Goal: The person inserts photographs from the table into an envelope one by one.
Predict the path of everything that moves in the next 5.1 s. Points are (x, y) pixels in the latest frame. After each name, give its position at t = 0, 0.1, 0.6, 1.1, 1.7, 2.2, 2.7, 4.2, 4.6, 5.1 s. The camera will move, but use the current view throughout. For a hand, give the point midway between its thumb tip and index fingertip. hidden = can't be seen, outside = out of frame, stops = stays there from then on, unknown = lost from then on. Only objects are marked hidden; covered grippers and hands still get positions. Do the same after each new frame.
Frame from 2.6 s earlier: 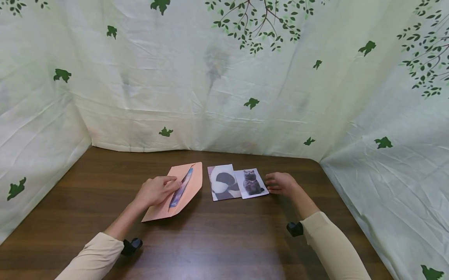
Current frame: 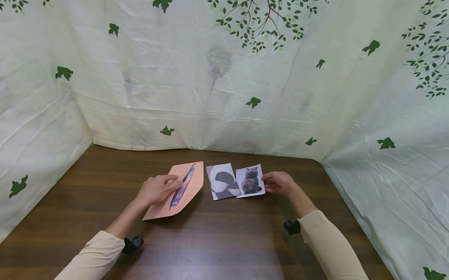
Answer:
gray cat photograph: (250, 181) (251, 181) (255, 180) (258, 175) (251, 172) (240, 168) (231, 167) (209, 178) (204, 179) (198, 180)
right hand: (255, 177) (255, 177) (261, 174) (264, 171) (257, 167) (247, 165) (237, 164) (215, 171) (211, 173) (205, 173)

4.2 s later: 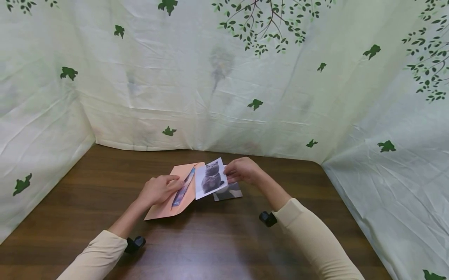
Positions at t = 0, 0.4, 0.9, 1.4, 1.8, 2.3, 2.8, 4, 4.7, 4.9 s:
gray cat photograph: (211, 178) (206, 180) (200, 180) (195, 180) (192, 181) (190, 181) (190, 182) (187, 185) stops
right hand: (217, 172) (212, 173) (207, 174) (201, 172) (197, 173) (193, 174) (191, 175) (184, 180) stops

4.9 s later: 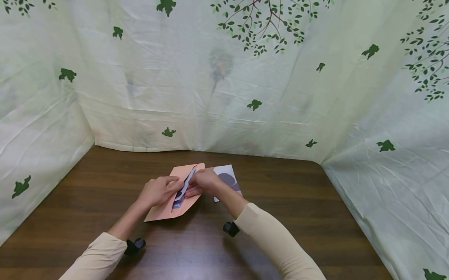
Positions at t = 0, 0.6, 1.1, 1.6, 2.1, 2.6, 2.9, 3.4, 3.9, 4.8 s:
right hand: (182, 183) (180, 182) (180, 183) (180, 183) (185, 181) (196, 173) (205, 170) (217, 169) (228, 172) (236, 180)

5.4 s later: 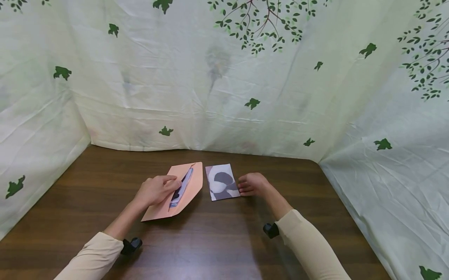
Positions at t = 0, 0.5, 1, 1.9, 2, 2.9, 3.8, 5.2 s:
right hand: (233, 179) (231, 180) (229, 181) (225, 181) (225, 181) (220, 180) (218, 180) (228, 173)

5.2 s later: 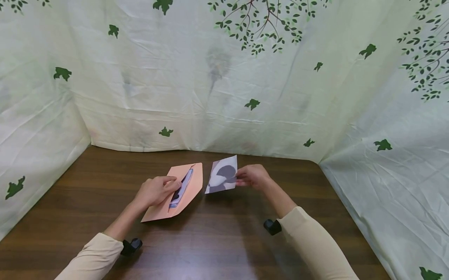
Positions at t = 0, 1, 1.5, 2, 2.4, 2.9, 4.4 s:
black-and-white panda photograph: (222, 175) (216, 173) (209, 180) (206, 185) (199, 184) (195, 185) (186, 186)
right hand: (228, 174) (224, 172) (216, 176) (212, 180) (206, 180) (202, 181) (188, 178)

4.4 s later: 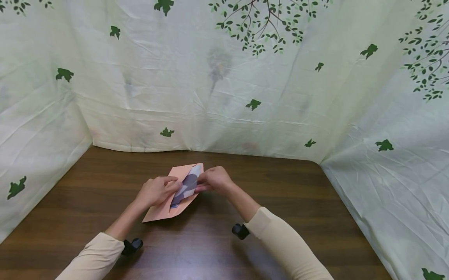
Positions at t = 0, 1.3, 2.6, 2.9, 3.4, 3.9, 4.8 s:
right hand: (189, 179) (181, 182) (178, 183) (179, 183) (181, 184) (189, 181) (217, 179)

